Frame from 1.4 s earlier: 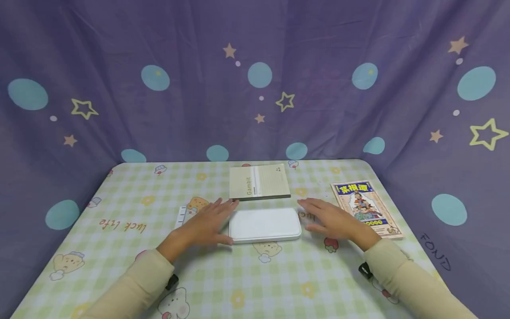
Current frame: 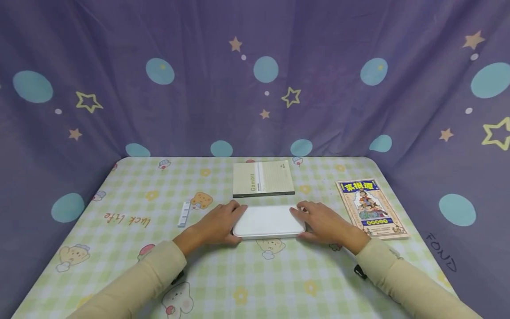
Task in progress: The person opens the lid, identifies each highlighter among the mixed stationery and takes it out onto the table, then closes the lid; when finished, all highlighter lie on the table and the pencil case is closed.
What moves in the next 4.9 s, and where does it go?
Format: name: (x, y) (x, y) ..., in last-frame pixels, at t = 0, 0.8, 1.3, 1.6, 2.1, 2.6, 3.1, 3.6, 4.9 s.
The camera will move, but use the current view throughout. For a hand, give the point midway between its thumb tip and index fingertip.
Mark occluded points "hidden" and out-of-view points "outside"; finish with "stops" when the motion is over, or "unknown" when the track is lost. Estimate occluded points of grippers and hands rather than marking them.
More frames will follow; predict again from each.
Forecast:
white pencil case: (269, 222) (269, 221) (269, 222) (269, 221) (269, 217) (268, 212) stops
left hand: (239, 222) (239, 221) (239, 221) (239, 218) (233, 214) stops
right hand: (288, 222) (289, 221) (290, 217) (291, 212) (291, 192) (288, 181) (288, 181) (292, 185) (272, 217)

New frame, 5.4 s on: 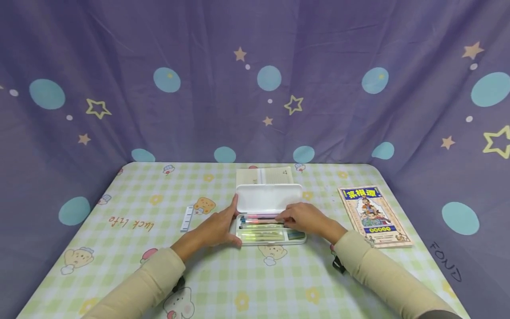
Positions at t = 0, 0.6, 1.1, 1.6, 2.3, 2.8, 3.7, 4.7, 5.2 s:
orange highlighter: (265, 221) (264, 220) (269, 219) (286, 216) (312, 214) (323, 215) (324, 216) stops
right hand: (274, 223) (274, 221) (279, 220) (293, 217) (319, 214) (330, 215) (331, 216) (306, 213) (284, 217)

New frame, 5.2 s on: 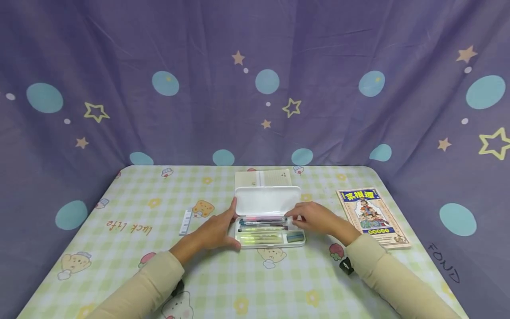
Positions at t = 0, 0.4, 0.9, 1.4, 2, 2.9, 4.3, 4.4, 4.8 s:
yellow highlighter: (260, 233) (260, 233) (260, 233) (260, 231) (260, 231) (274, 223) (315, 217) (318, 216) (321, 217)
right hand: (283, 220) (274, 224) (270, 228) (269, 230) (269, 229) (280, 224) (323, 217) (325, 217) (327, 217)

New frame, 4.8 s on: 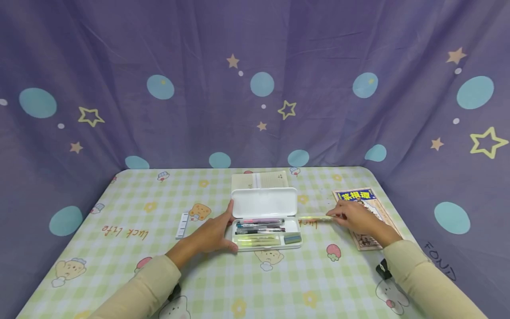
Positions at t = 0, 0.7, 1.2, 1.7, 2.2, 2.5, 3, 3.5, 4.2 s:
right hand: (324, 218) (326, 214) (325, 215) (314, 212) (284, 216) (273, 219) (268, 223) stops

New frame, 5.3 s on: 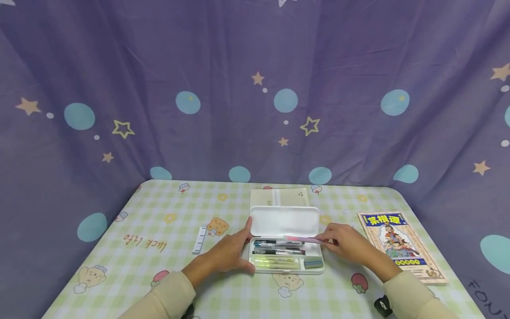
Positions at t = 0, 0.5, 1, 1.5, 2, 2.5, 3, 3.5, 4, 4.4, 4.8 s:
pink highlighter: (305, 239) (323, 240) (343, 238) (346, 234) (344, 234) (344, 234) (347, 239) stops
right hand: (312, 242) (328, 243) (347, 240) (350, 234) (348, 234) (349, 232) (336, 236) (311, 247) (288, 262) (285, 266) (285, 267)

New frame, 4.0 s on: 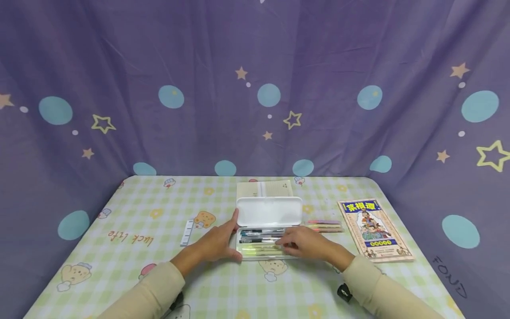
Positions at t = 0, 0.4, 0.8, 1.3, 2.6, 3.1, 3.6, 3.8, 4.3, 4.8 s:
yellow highlighter: (261, 247) (261, 247) (261, 247) (261, 247) (284, 237) (304, 228) (317, 223) (319, 221) stops
right hand: (273, 249) (270, 254) (271, 254) (270, 254) (295, 237) (309, 229) (321, 223) (325, 221) stops

